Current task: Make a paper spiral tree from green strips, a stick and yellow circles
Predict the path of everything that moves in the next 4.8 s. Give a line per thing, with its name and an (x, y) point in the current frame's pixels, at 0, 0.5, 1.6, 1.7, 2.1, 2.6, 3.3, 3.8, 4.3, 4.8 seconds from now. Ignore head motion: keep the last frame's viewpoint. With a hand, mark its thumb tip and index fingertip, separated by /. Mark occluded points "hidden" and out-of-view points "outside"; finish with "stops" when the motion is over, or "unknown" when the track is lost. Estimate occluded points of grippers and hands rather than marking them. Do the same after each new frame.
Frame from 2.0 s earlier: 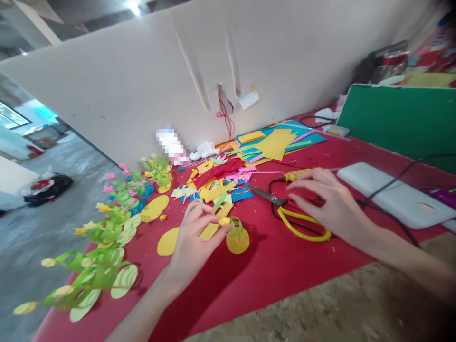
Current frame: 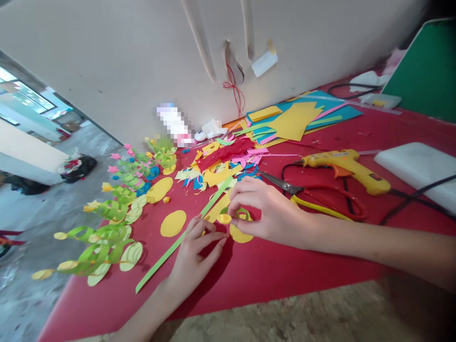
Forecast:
green paper spiral tree with yellow star and base: (238, 221) (237, 222) (237, 221) (238, 221) (236, 201) (238, 202) (236, 214) (237, 215) (233, 219) (244, 217)
left hand: (221, 239)/(229, 238) (224, 244)/(235, 237) (224, 242)/(235, 237) (224, 243)/(235, 237) (212, 227)/(218, 225) (225, 235)/(234, 228) (233, 246)/(243, 229) (233, 245)/(243, 229) (218, 230)/(224, 224) (240, 270)/(222, 235)
right hand: (234, 218)/(234, 221) (232, 217)/(232, 219) (233, 215)/(234, 217) (233, 215)/(234, 217) (238, 196)/(240, 192) (240, 194)/(244, 190) (239, 205)/(243, 208) (240, 206)/(244, 211) (238, 210)/(236, 210) (241, 195)/(251, 198)

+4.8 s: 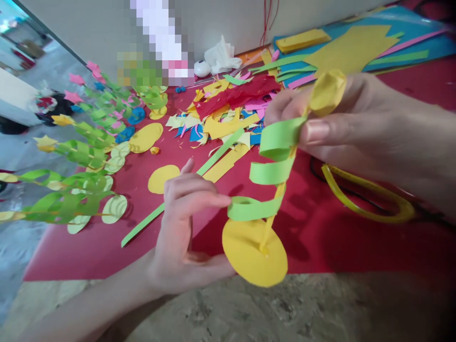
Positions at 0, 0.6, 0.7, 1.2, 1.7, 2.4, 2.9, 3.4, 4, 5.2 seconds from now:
green paper spiral tree with yellow star and base: (278, 181) (283, 198) (284, 200) (286, 201) (276, 153) (258, 169) (258, 168) (260, 170) (261, 168) (259, 165)
left hand: (253, 249)/(233, 202) (262, 272)/(239, 225) (261, 274)/(237, 225) (265, 276)/(237, 233) (217, 218)/(220, 212) (240, 208)/(252, 184) (246, 215)/(255, 194) (248, 217)/(256, 194) (245, 214)/(251, 189) (258, 173)/(255, 170)
right hand: (288, 136)/(303, 147) (295, 141)/(302, 154) (302, 129)/(299, 157) (296, 114)/(310, 167) (301, 135)/(287, 136) (264, 158)/(265, 163) (265, 159)/(266, 165) (266, 160)/(268, 168) (263, 159)/(265, 161) (262, 158)/(261, 156)

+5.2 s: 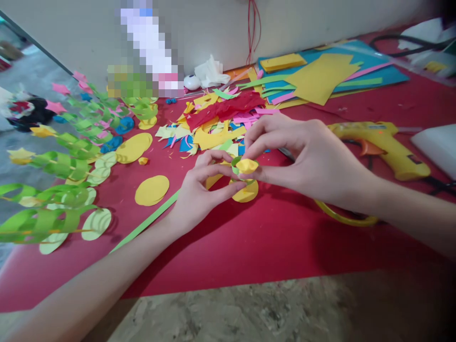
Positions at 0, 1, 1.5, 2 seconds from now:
green paper spiral tree with yellow star and base: (244, 177) (241, 174) (233, 169) (240, 172)
yellow hot glue gun: (375, 140) (369, 133) hidden hidden
right hand: (246, 172)/(245, 170) (341, 140)/(349, 121) unknown

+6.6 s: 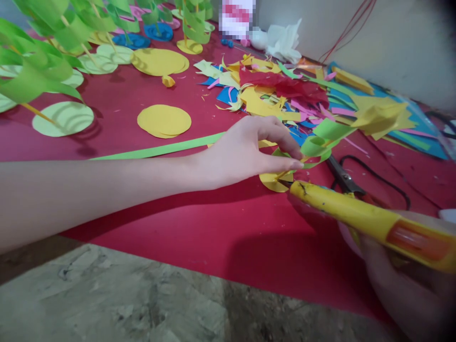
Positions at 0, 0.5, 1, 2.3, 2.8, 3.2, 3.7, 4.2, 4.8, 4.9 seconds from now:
green paper spiral tree with yellow star and base: (310, 152) (315, 148) (307, 151) (297, 157) (309, 155) (308, 155) (311, 153) (309, 153) (313, 154) (313, 155)
yellow hot glue gun: hidden hidden outside (454, 175) stops
left hand: (301, 164)/(299, 164) (300, 163)/(301, 165) (303, 163)/(294, 164) (295, 162)/(287, 163) (295, 163)/(287, 162) (297, 165)/(291, 162) stops

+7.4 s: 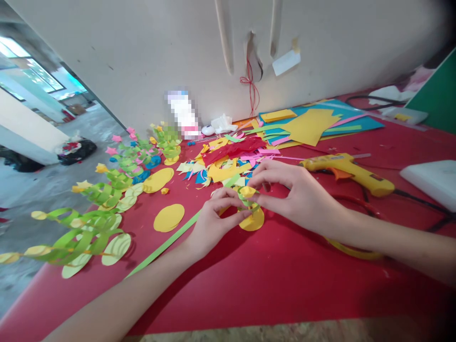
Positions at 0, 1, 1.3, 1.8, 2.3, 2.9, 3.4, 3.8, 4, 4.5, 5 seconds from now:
green paper spiral tree with yellow star and base: (249, 205) (249, 205) (249, 204) (249, 204) (249, 204) (248, 205) (248, 205) (260, 180) (262, 189) (259, 198) (259, 201)
left hand: (250, 212)/(250, 211) (250, 210)/(249, 210) (250, 211)/(248, 210) (250, 212)/(247, 211) (249, 211)/(247, 210) (249, 211)/(247, 211) (234, 203)/(236, 194) (240, 206)/(232, 196) (250, 222)/(236, 207) (258, 231)/(241, 220) (258, 234)/(244, 227)
right hand: (253, 195)/(250, 193) (253, 195)/(248, 191) (251, 196)/(248, 190) (251, 195)/(251, 193) (252, 195)/(251, 192) (251, 197)/(251, 193) (248, 196)/(249, 194) (268, 156)/(269, 155) (265, 161)/(267, 162) (262, 175)/(262, 176) (259, 177)/(262, 177)

